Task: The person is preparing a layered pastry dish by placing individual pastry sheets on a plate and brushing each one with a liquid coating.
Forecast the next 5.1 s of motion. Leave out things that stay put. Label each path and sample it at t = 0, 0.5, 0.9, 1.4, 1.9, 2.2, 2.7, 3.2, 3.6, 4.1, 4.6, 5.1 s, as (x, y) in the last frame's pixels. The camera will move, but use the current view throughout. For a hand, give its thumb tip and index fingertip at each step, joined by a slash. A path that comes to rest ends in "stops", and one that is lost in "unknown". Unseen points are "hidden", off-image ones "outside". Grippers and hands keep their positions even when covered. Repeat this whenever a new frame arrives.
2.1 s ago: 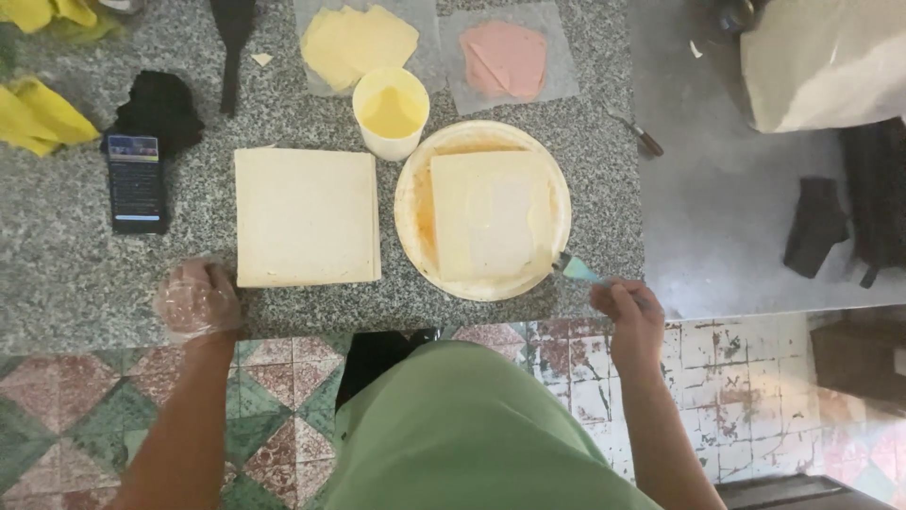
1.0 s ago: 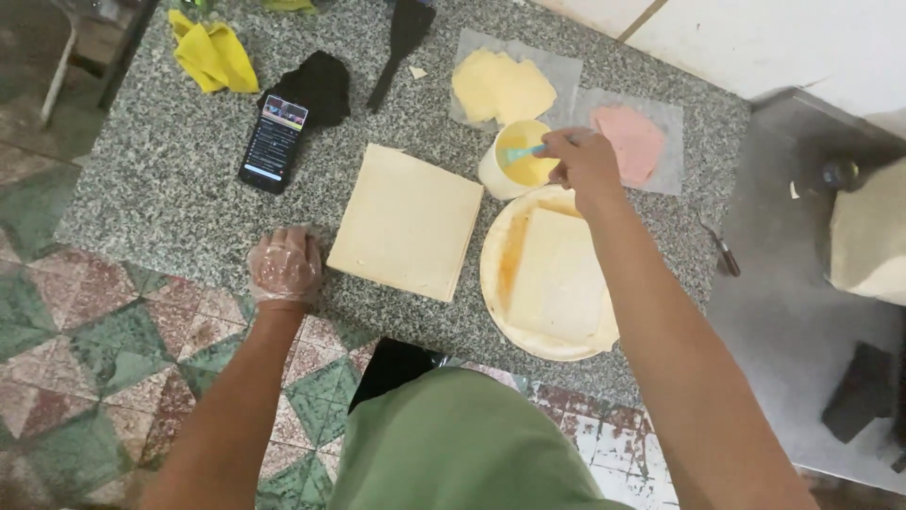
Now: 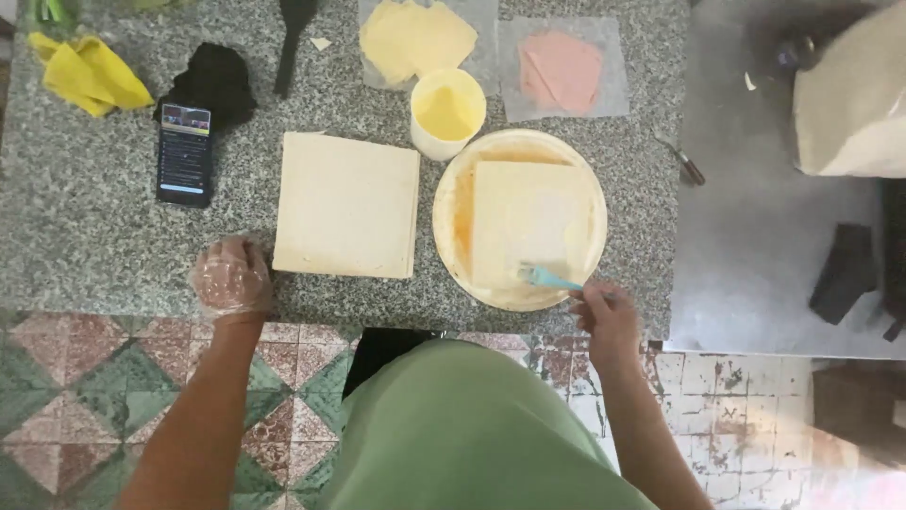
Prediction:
light blue pastry brush: (571, 286) (577, 286) (581, 288) (573, 293) (587, 295) (575, 287) (581, 295) (579, 299) (582, 284) (574, 194) (461, 99) (514, 105)
right hand: (590, 287)/(586, 291) (598, 290)/(591, 292) (599, 291)/(595, 292) (587, 298)/(583, 301) (606, 300)/(597, 300) (590, 291)/(585, 293) (604, 298)/(595, 300) (602, 306)/(596, 306) (597, 291)/(592, 286) (584, 197)/(582, 194) (459, 100)/(462, 90) (535, 109)/(538, 107)

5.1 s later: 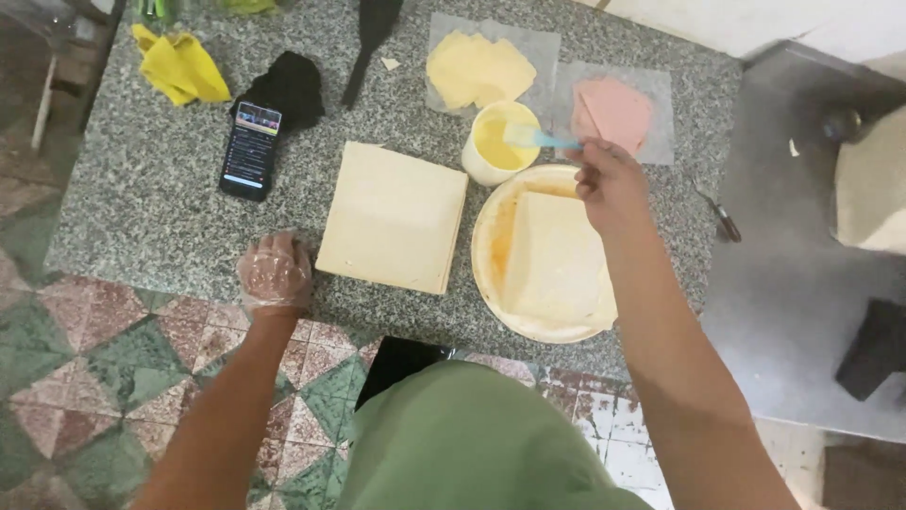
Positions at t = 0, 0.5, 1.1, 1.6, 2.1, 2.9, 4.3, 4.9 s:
light blue pastry brush: (565, 143) (617, 321) (582, 337) (615, 339) (603, 353) (564, 328) (638, 365) (611, 329)
left hand: (299, 246)/(293, 242) (290, 245)/(290, 243) (283, 236)/(276, 236) (291, 239)/(287, 240) stops
right hand: (585, 149)/(588, 148) (641, 324)/(641, 323) (581, 360)/(575, 363) (626, 354)/(614, 361) (607, 373)/(599, 378) (577, 340)/(563, 359) (651, 384)/(650, 380) (625, 338)/(624, 337)

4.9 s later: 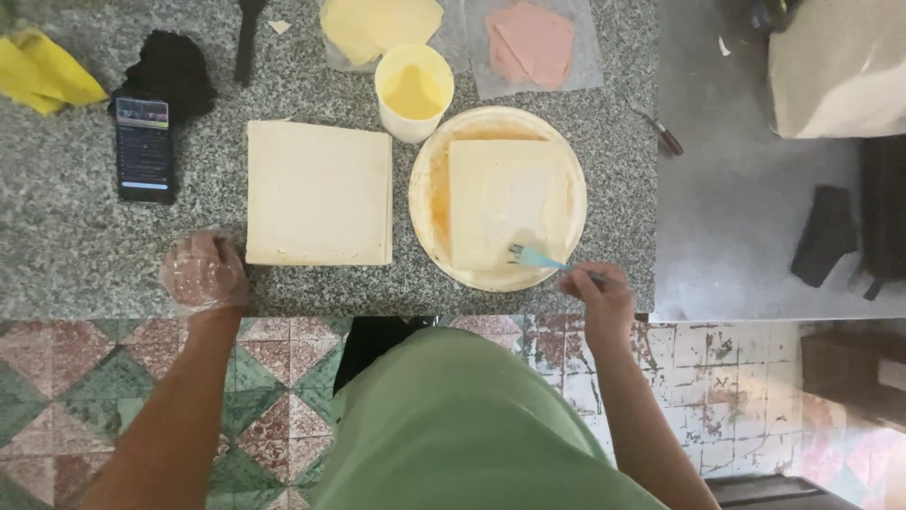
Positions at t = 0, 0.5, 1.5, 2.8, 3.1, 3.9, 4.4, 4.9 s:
light blue pastry brush: (562, 266) (592, 243) (535, 127) (560, 153) (523, 230) (521, 249) (517, 197) (512, 216)
right hand: (576, 273)/(575, 272) (606, 247)/(606, 244) (549, 133)/(538, 124) (582, 156)/(573, 152) (542, 254)/(524, 246) (521, 260)/(515, 244) (512, 194)/(511, 200) (511, 230)/(507, 212)

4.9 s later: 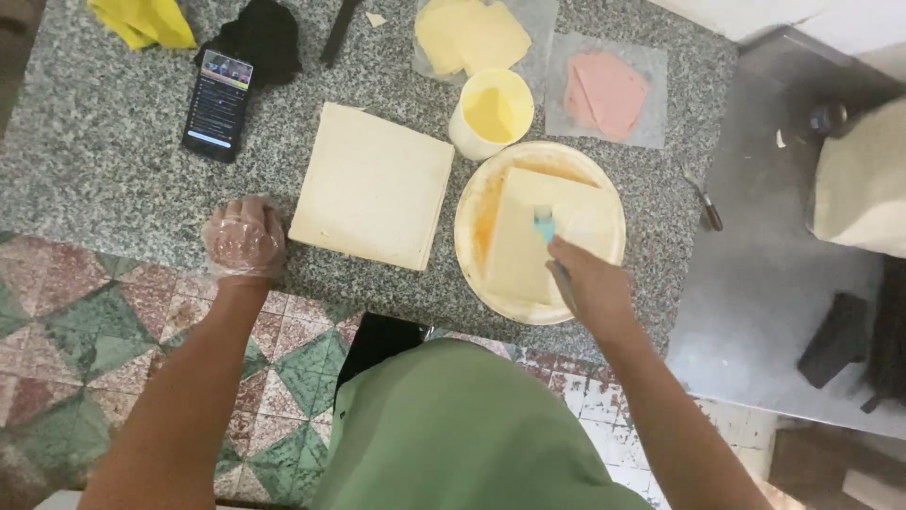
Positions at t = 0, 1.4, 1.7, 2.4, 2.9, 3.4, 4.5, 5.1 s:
light blue pastry brush: (555, 252) (583, 300) (605, 219) (556, 299) (596, 246) (577, 328) (592, 104) (527, 102)
right hand: (551, 266)/(551, 247) (582, 311)/(581, 301) (606, 211)/(603, 211) (559, 318)/(556, 304) (590, 262)/(593, 250) (572, 348)/(575, 335) (600, 108)/(588, 100) (543, 100)/(539, 95)

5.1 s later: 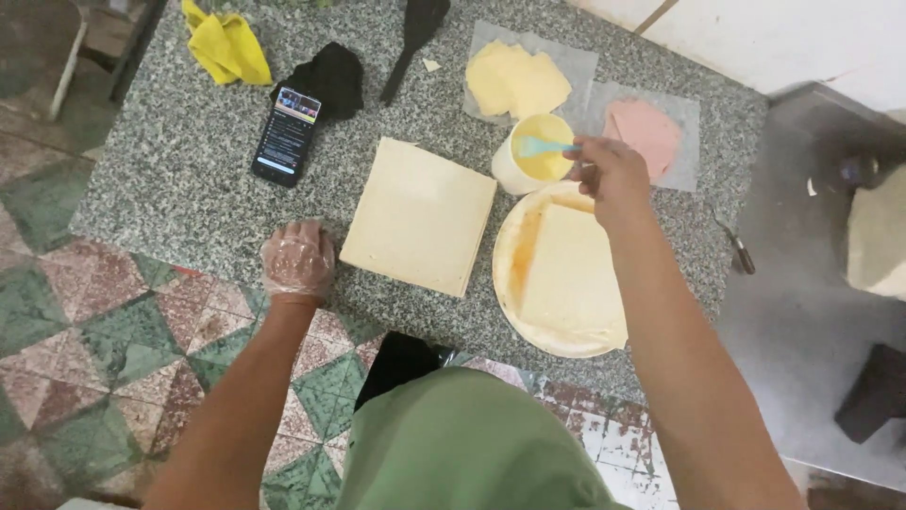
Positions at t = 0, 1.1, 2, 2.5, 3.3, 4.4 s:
light blue pastry brush: (569, 147) (641, 335) (657, 307) (601, 352) (619, 357) (644, 251)
right hand: (585, 147)/(580, 142) (638, 353)/(645, 337) (656, 331)/(659, 313) (604, 384)/(604, 358) (631, 390)/(626, 363) (655, 237)/(647, 236)

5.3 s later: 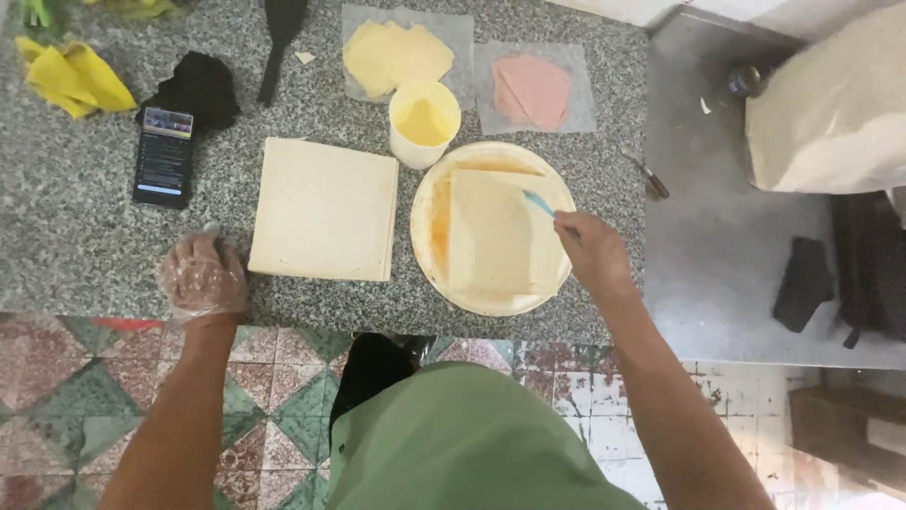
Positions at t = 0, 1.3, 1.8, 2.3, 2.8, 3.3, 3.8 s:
light blue pastry brush: (553, 215) (497, 198) (470, 196) (501, 174) (508, 180) (570, 204) (574, 219)
right hand: (558, 228)/(553, 219) (505, 211)/(497, 203) (476, 208)/(466, 201) (500, 183)/(499, 173) (517, 180)/(511, 174) (586, 205)/(582, 199) (590, 227)/(583, 221)

